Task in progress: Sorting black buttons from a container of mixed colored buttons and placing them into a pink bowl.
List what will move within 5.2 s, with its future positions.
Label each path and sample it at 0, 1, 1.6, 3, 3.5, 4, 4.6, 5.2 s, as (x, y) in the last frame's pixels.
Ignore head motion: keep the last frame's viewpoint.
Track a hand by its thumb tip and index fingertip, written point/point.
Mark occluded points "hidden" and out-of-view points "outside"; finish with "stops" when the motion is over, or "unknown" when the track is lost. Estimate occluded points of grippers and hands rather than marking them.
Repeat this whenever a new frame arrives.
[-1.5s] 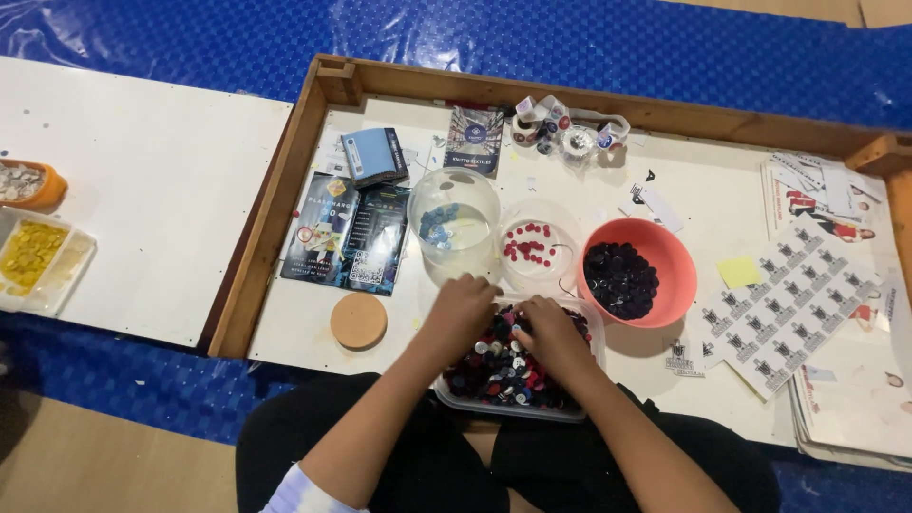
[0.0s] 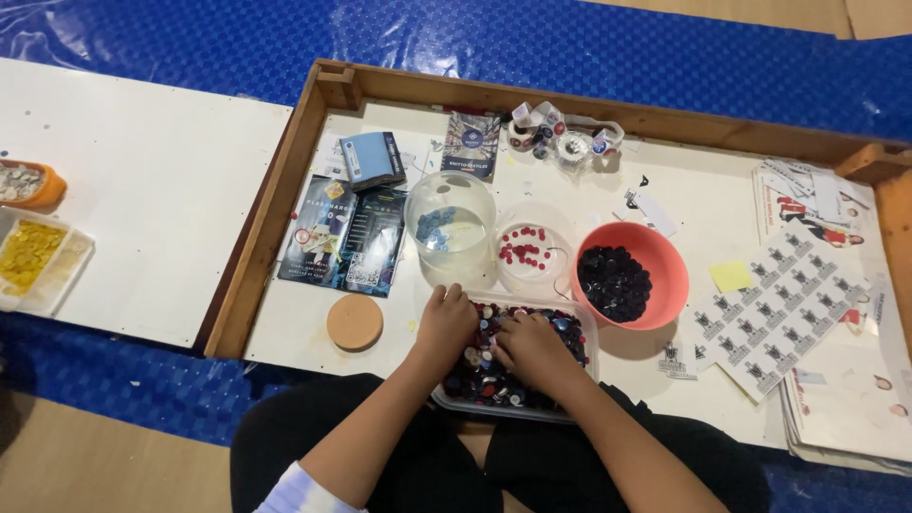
small light blue button: hidden hidden hidden (493, 322) (504, 281) (462, 233) hidden hidden
left hand: (464, 313)/(465, 317) (464, 327)/(466, 325) (458, 332)/(464, 324) (491, 329)/(496, 298) (480, 345)/(479, 340) (440, 327)/(446, 313) (430, 325)/(432, 330) (470, 332)/(476, 327)
right hand: (492, 350)/(503, 347) (500, 320)/(499, 317) (497, 324)/(497, 317) (494, 324)/(491, 315) (506, 279)/(505, 275) (463, 238)/(460, 235) (498, 358)/(490, 358) (493, 368)/(493, 355)

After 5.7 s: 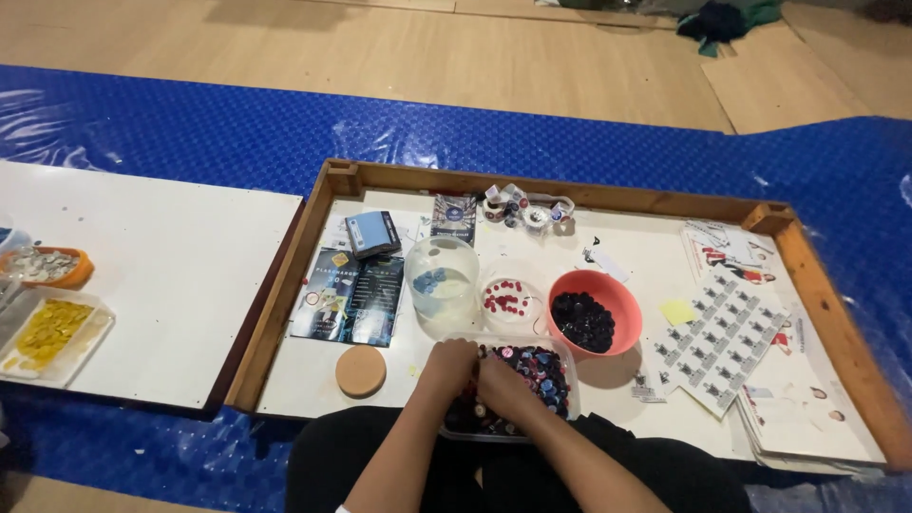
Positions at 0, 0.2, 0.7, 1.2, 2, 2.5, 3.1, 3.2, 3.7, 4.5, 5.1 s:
small black button: hidden hidden hidden (512, 337) (538, 318) hidden hidden hidden hidden hidden hidden
left hand: (463, 371)/(466, 363) (460, 373)/(466, 356) (477, 365)/(477, 365) (481, 371)/(480, 367) (509, 338)/(507, 338) (491, 364)/(496, 358) (495, 349)/(500, 344) (498, 347)/(502, 342) (504, 353)/(504, 322) (484, 357)/(482, 353) (489, 347)/(484, 348)
right hand: (465, 388)/(468, 380) (492, 366)/(486, 361) (506, 363)/(504, 360) (514, 344)/(511, 339) (543, 326)/(537, 318) (555, 318)/(555, 318) (513, 342)/(508, 333) (511, 345)/(507, 335) (510, 341)/(506, 336) (519, 331)/(515, 330) (511, 336)/(505, 331)

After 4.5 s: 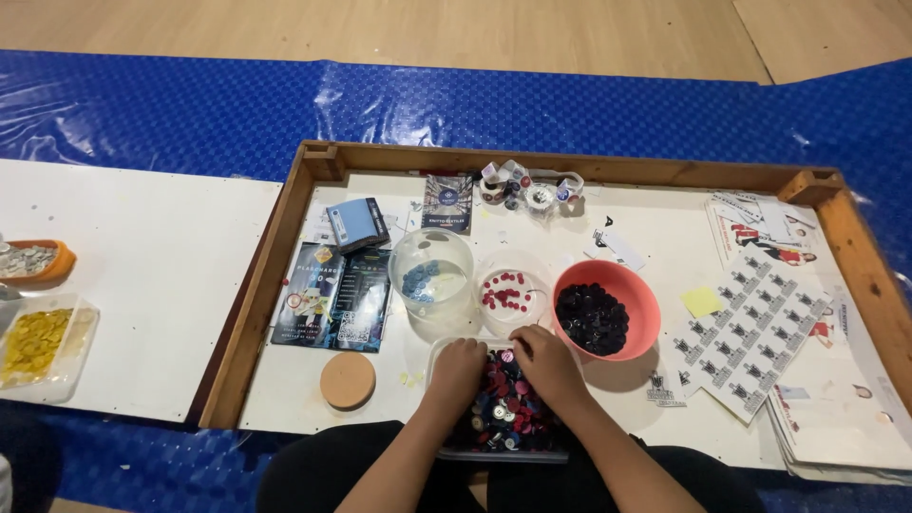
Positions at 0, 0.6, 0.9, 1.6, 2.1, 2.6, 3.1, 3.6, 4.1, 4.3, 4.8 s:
left hand: (478, 365)/(476, 361) (483, 357)/(477, 358) (476, 363)/(475, 363) (499, 351)/(495, 350) (471, 370)/(475, 362) (499, 351)/(497, 351) (487, 358)/(481, 359) (465, 372)/(467, 366) (484, 365)/(485, 360) (495, 356)/(491, 358) (495, 351)/(495, 356)
right hand: (515, 343)/(510, 342) (505, 351)/(498, 344) (504, 352)/(499, 347) (509, 349)/(507, 340) (548, 332)/(546, 318) (499, 359)/(498, 342) (576, 319)/(576, 310) (562, 321)/(561, 316) (512, 350)/(508, 339) (494, 361)/(491, 344) (516, 355)/(511, 340)

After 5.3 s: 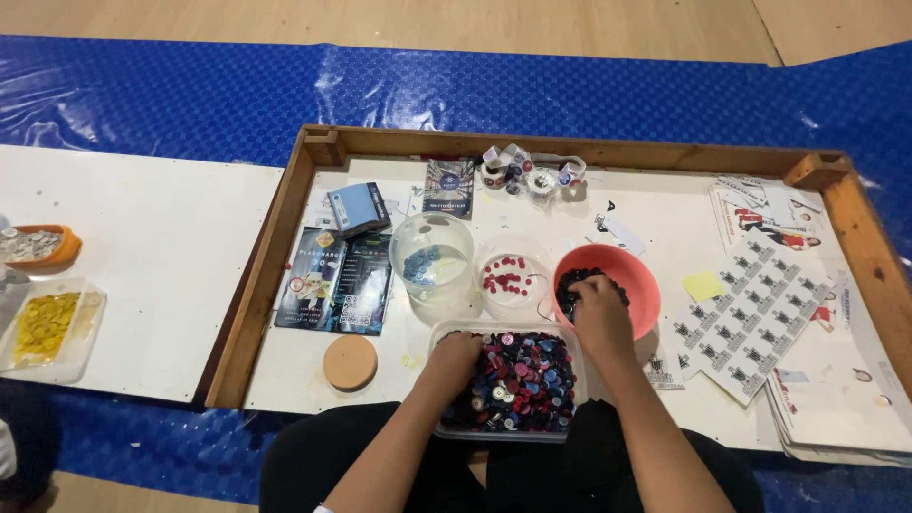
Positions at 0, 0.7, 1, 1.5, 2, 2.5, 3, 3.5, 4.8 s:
left hand: (469, 361)/(473, 353) (483, 346)/(483, 338) (483, 347)/(483, 331) (496, 341)/(500, 321) (492, 342)/(496, 308) (474, 362)/(481, 345) (492, 333)/(491, 309) (464, 348)/(467, 334) (421, 364)/(413, 352)
right hand: (582, 306)/(570, 293) (493, 347)/(488, 331) (491, 350)/(486, 329) (501, 342)/(501, 324) (507, 338)/(503, 326) (570, 298)/(569, 298) (507, 335)/(504, 325) (569, 301)/(566, 291) (538, 324)/(540, 311)

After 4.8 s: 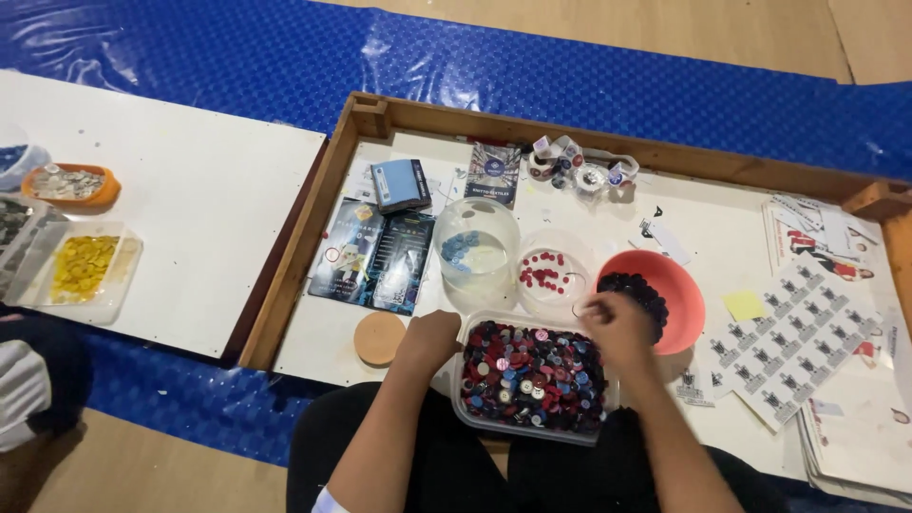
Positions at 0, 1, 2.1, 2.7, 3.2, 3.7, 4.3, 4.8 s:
left hand: (459, 351)/(451, 338) (449, 338)/(458, 314) (501, 359)/(505, 341) (494, 350)/(506, 338) (499, 351)/(506, 343) (512, 371)/(521, 349) (492, 351)/(495, 349) (489, 350)/(491, 351)
right hand: (580, 325)/(584, 312) (463, 397)/(462, 388) (567, 368)/(573, 354) (545, 355)/(542, 345) (532, 362)/(530, 360) (596, 317)/(595, 312) (520, 353)/(522, 342) (516, 355)/(517, 348)

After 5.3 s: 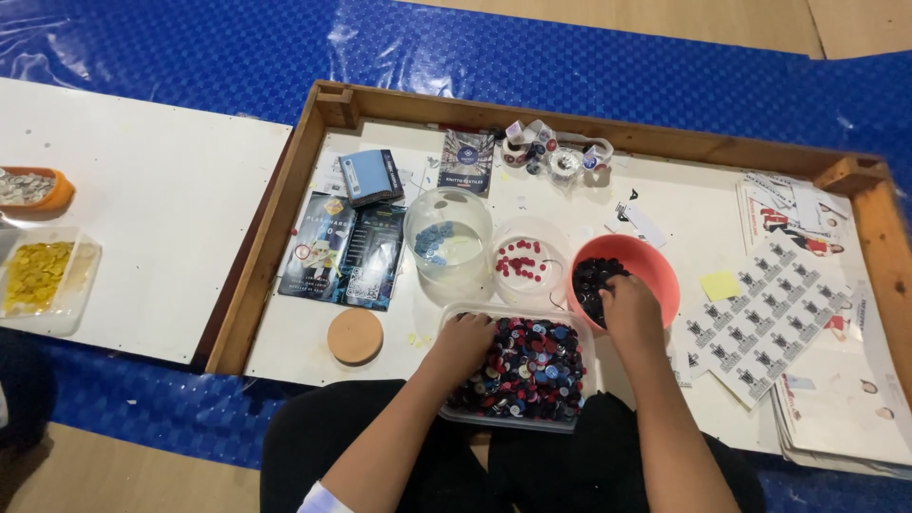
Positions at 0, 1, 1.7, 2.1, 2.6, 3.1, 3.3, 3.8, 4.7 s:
left hand: (485, 350)/(488, 333) (476, 362)/(470, 363) (488, 364)/(483, 338) (488, 360)/(483, 331) (522, 384)/(529, 344) (494, 345)/(500, 342) (502, 348)/(506, 339) (494, 362)/(501, 336) (499, 356)/(495, 340)
right hand: (605, 292)/(608, 287) (507, 341)/(501, 331) (534, 324)/(529, 323) (633, 286)/(628, 283) (562, 375)/(561, 354) (533, 362)/(537, 353) (559, 350)/(549, 337) (529, 358)/(530, 346) (561, 341)/(555, 329)

